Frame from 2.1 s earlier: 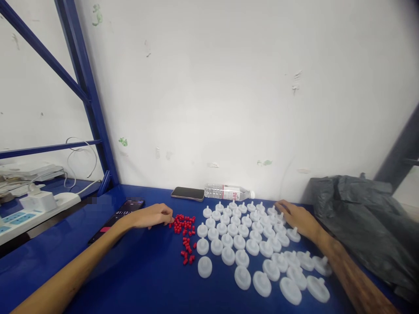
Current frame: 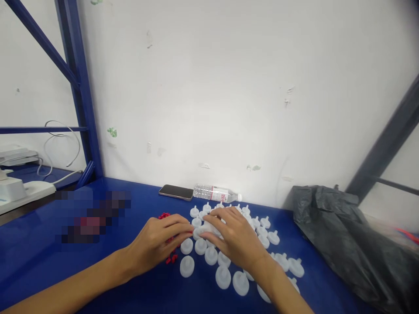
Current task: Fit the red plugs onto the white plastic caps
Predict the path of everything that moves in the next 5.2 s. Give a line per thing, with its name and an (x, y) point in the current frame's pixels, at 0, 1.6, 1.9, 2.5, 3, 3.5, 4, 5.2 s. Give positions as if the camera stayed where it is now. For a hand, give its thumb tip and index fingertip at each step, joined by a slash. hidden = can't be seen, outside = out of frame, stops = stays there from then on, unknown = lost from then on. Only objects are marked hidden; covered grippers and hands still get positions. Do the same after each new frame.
white plastic cap: (208, 229) (199, 234) (190, 236) (182, 220) (159, 204) (164, 206) stops
white plastic cap: (187, 266) (187, 266) (187, 266) (187, 266) (187, 266) (186, 265) (190, 250) (197, 232)
small red plug: (194, 230) hidden (192, 244) hidden hidden hidden hidden (163, 200)
right hand: (201, 233)/(199, 223) (197, 238)/(191, 231) (200, 236)/(187, 235) (197, 237)/(182, 230) (183, 263)/(188, 265) (186, 261)/(188, 266) (189, 251)/(181, 253) (195, 244)/(192, 231)

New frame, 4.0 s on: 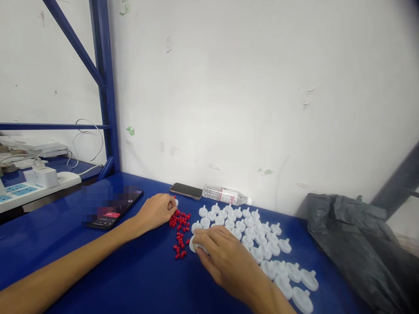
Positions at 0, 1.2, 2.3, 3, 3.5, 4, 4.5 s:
white plastic cap: (199, 247) (206, 230) hidden hidden hidden hidden (162, 207)
white plastic cap: (194, 243) (194, 243) (194, 243) (203, 243) (206, 242) (207, 240) (206, 236)
small red plug: hidden (197, 225) hidden hidden hidden hidden (162, 200)
small red plug: hidden hidden hidden hidden hidden (188, 205) (198, 224)
left hand: (175, 206)/(173, 211) (197, 229)/(200, 226) (171, 196)/(164, 202) (173, 210)/(172, 215) (177, 210)/(172, 213) (190, 203)/(189, 210) (200, 223)/(198, 225)
right hand: (198, 247)/(191, 248) (204, 241)/(202, 229) (204, 239)/(197, 237) (198, 246)/(195, 238) (204, 240)/(195, 238) stops

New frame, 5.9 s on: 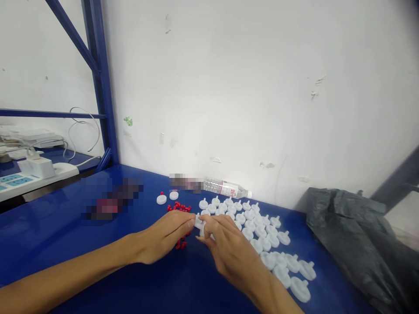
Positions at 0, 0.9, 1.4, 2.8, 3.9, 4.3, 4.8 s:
white plastic cap: (200, 223) (179, 208) hidden (157, 211) stops
white plastic cap: (197, 221) (197, 221) (197, 221) (204, 230) (204, 228) (198, 229) (198, 229)
left hand: (196, 219)/(185, 237) (182, 199)/(167, 208) unknown
right hand: (209, 234)/(198, 238) (198, 232)/(196, 225) (198, 238)/(192, 220) (202, 234)/(198, 226) (200, 231)/(197, 218) (200, 236)/(191, 224) (201, 239)/(190, 232)

